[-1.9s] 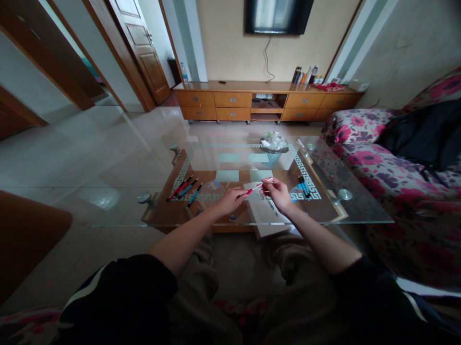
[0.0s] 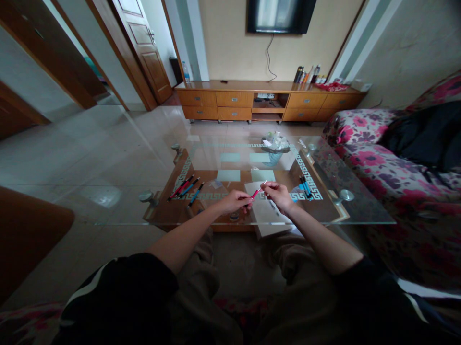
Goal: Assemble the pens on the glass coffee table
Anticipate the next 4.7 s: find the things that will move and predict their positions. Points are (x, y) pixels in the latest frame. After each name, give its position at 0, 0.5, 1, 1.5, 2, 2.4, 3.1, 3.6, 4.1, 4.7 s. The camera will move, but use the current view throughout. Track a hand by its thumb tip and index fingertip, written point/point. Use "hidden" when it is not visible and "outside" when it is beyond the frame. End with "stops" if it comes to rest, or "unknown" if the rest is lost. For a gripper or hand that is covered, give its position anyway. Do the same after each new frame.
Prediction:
red pen barrel: (254, 196) (254, 195) (253, 196) (246, 192) stops
white ink refill: (261, 187) (261, 188) (256, 186) (247, 181) (246, 180) (249, 181) stops
left hand: (255, 201)/(254, 204) (255, 201)/(253, 205) (257, 204)/(255, 200) (252, 197)/(248, 193) stops
right hand: (261, 185)/(261, 188) (259, 186)/(259, 190) (255, 191)/(255, 194) (284, 174)/(281, 176) (281, 192)/(278, 180) (279, 195)/(276, 180) (278, 195)/(277, 178) (277, 195)/(275, 179) (274, 192)/(272, 188) (274, 192)/(273, 188)

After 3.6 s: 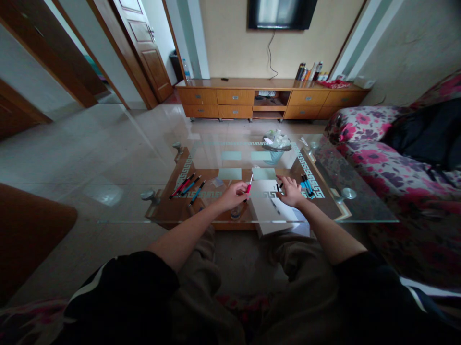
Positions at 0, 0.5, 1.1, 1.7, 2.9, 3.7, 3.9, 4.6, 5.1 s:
white ink refill: (251, 179) (251, 179) (252, 179) (251, 179) (260, 187) (261, 191) (261, 193) (257, 187) (257, 187)
small dark pen tip: (280, 184) (274, 184) (275, 184) (274, 186) (267, 182) (266, 186) (265, 188) hidden hidden
right hand: (278, 193)/(276, 177) (275, 190)/(273, 186) (276, 190)/(274, 186) (272, 191)/(273, 189) (268, 181)/(268, 181) (265, 188)/(264, 185) (263, 191)/(262, 187) (275, 187)/(271, 178) (278, 193)/(275, 183)

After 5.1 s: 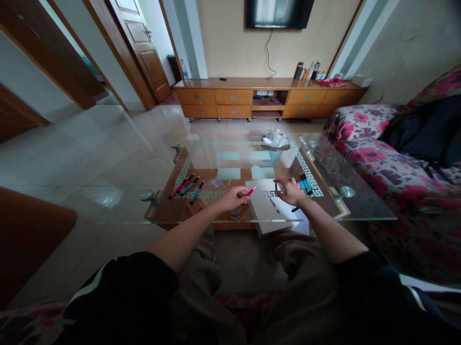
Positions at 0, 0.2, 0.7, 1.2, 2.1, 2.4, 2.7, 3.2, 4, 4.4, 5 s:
black pen grip section: (276, 187) (276, 186) (274, 181) (267, 180) (266, 182) (266, 182) (265, 182) (266, 184) (258, 189) stops
right hand: (278, 192)/(274, 182) (277, 192)/(275, 182) (272, 184)/(274, 177) (272, 182)/(274, 179) (271, 181)/(272, 177) (272, 181)/(273, 176) (270, 182)/(272, 177) (271, 180)/(272, 177) (263, 190)/(264, 183) (261, 193)/(262, 187) (261, 189)/(260, 188)

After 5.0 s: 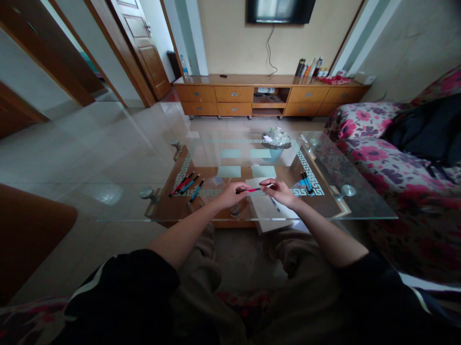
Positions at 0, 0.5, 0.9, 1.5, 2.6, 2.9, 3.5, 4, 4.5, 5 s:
black pen cap: (294, 207) (294, 207) (294, 207) (294, 207) (294, 207) (294, 207) (281, 195) (267, 182) (269, 180) (265, 183)
right hand: (261, 188)/(261, 187) (262, 185)/(260, 188) (262, 187)/(259, 185) (259, 190)/(259, 188) (269, 180)/(267, 184) (283, 195)/(288, 193) unknown

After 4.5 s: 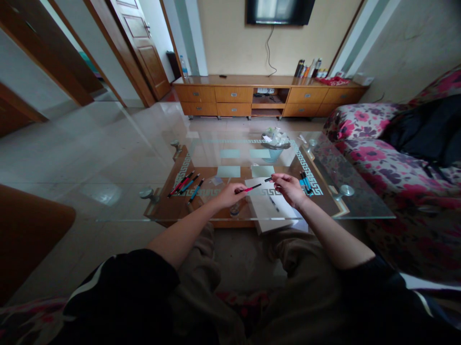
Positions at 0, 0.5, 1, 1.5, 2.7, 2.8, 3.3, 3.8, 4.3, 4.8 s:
black pen cap: (268, 179) (264, 182) (262, 185) (267, 189) (268, 191) (268, 191) (268, 193) (267, 193) (274, 184) (276, 183)
right hand: (273, 178)/(273, 176) (268, 182)/(268, 180) (263, 190)/(264, 183) (261, 193)/(261, 190) (260, 195)/(261, 198) (260, 195)/(261, 198) (260, 195)/(261, 201) (258, 195)/(261, 200) (265, 184)/(265, 189) (286, 185)/(283, 183)

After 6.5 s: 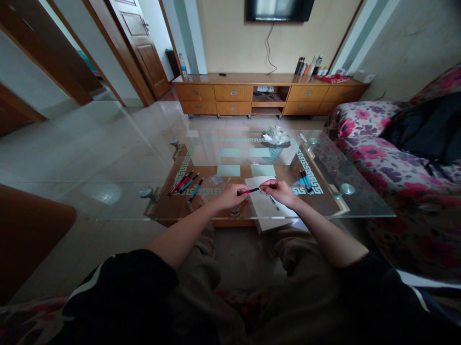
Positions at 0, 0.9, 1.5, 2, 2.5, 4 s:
red pen barrel: (246, 192) (247, 192) (248, 192) (247, 193) (248, 190) (242, 182)
left hand: (249, 195)/(253, 194) (248, 196)/(252, 193) (249, 196)/(252, 193) (249, 196)/(253, 193) (249, 192)/(250, 194) (242, 184)/(239, 173)

